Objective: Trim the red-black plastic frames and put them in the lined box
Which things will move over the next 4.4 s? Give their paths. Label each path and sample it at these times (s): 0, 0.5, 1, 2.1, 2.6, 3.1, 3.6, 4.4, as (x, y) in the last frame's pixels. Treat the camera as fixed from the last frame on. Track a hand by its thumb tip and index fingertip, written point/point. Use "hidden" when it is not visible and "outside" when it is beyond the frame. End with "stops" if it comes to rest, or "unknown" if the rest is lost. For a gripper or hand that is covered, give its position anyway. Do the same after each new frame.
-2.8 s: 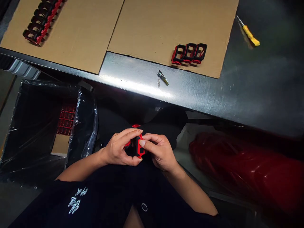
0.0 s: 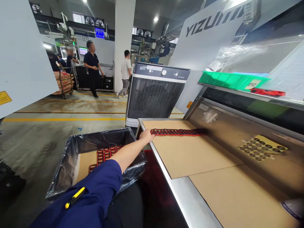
left hand: (155, 134)/(152, 132) (188, 215)/outside outside outside outside outside outside outside

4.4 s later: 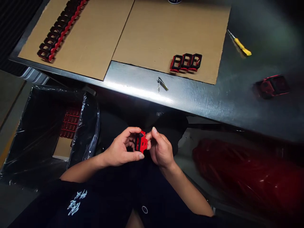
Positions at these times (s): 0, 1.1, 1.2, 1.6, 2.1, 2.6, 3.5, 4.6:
red-black plastic frame: (141, 142) (138, 141) (138, 139) (139, 141) (138, 140) (140, 136) (137, 139) (140, 139)
left hand: (143, 157)/(140, 132) (141, 154)/(141, 128) (141, 153)/(141, 129) (141, 158)/(142, 128) (134, 149)/(145, 129) (121, 126)/(126, 134) (139, 151)/(138, 123) (136, 146)/(142, 126)
right hand: (152, 126)/(146, 143) (142, 142)/(140, 141) (142, 141)/(139, 140) (144, 138)/(141, 140) (140, 143)/(138, 143) (137, 144)/(135, 143) (138, 143)/(131, 146) (136, 146)/(137, 146)

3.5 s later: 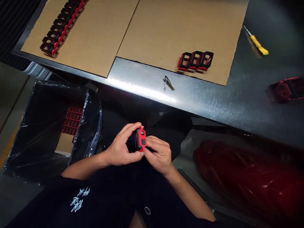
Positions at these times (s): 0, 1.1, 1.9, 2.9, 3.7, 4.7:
left hand: (142, 152)/(142, 123) (139, 146)/(146, 127) (139, 148)/(145, 126) (140, 152)/(143, 125) (136, 144)/(147, 134) (147, 156)/(142, 134)
right hand: (141, 143)/(134, 146) (138, 147)/(139, 146) (148, 149)/(143, 141) (147, 142)/(145, 142) (150, 154)/(146, 146) (151, 139)/(145, 142)

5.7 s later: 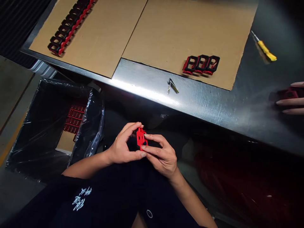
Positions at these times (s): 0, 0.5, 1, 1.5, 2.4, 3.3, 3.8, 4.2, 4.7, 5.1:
red-black plastic frame: (141, 139) (140, 139) (140, 142) (140, 143) (139, 147) (145, 151) (145, 149) (144, 149) (143, 149) (129, 141)
metal nail clipper: (173, 85) (173, 85) (173, 85) (173, 85) (173, 106) (155, 160) (155, 158) (153, 159) (149, 159) (166, 126)
left hand: (144, 156)/(141, 124) (141, 157)/(137, 124) (142, 158)/(140, 127) (139, 160)/(138, 128) (142, 166)/(140, 132) (148, 173)/(148, 138) (147, 170)/(149, 137) (145, 170)/(147, 136) (144, 172)/(145, 136) (127, 161)/(127, 126)
right hand: (144, 150)/(141, 147) (147, 147)/(148, 139) (148, 146)/(146, 138) (148, 146)/(147, 139) (174, 111)/(177, 106) (153, 165)/(150, 166) (151, 164)/(149, 163) (150, 165)/(146, 164) (148, 166)/(144, 164) (165, 132)/(171, 126)

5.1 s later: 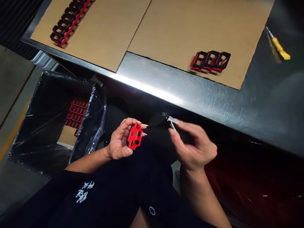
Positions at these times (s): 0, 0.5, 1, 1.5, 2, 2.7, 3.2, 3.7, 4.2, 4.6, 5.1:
red-black plastic frame: (135, 136) (135, 142) (143, 146) (142, 141) (142, 136) (144, 135) (144, 137) (146, 137) (146, 136) (146, 136) (142, 136)
metal nail clipper: (172, 122) (183, 87) stops
left hand: (132, 157)/(133, 121) (137, 161)/(134, 128) (144, 159)/(143, 131) (144, 158)/(142, 126) (144, 151)/(141, 122) (143, 151)/(142, 123) (139, 142)/(141, 125) (128, 123)/(133, 123) (142, 137)/(141, 138) (143, 135)/(143, 139) (137, 125)/(137, 138)
right hand: (170, 129)/(177, 123) (175, 92)/(183, 87) (148, 147)/(144, 143) (148, 150)/(141, 142) (148, 147)/(144, 136) (147, 146)/(145, 137) (145, 149)/(145, 139) (144, 149)/(147, 142) (143, 148)/(147, 144) (142, 149)/(146, 145) (141, 147)/(142, 144)

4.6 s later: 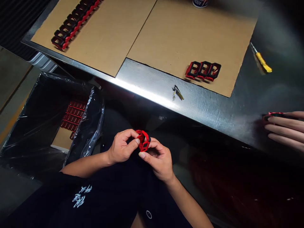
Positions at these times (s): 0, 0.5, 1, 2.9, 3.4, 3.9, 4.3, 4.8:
red-black plastic frame: (143, 141) (140, 140) (141, 139) (69, 137) hidden hidden hidden hidden
pair of red-black plastic frames: (273, 117) (273, 117) (273, 117) (273, 117) (273, 117) (238, 72) (147, 127) (144, 153)
left hand: (140, 139)/(140, 143) (135, 129)/(134, 142) (135, 139)/(141, 129) (70, 133)/(68, 133) unknown
right hand: (139, 153)/(144, 149) (138, 152)/(139, 148) (139, 148)/(141, 145) (127, 134)/(133, 131) (193, 107)/(191, 111) (215, 82)/(219, 79) (144, 137)/(140, 130) (136, 160)/(147, 128)

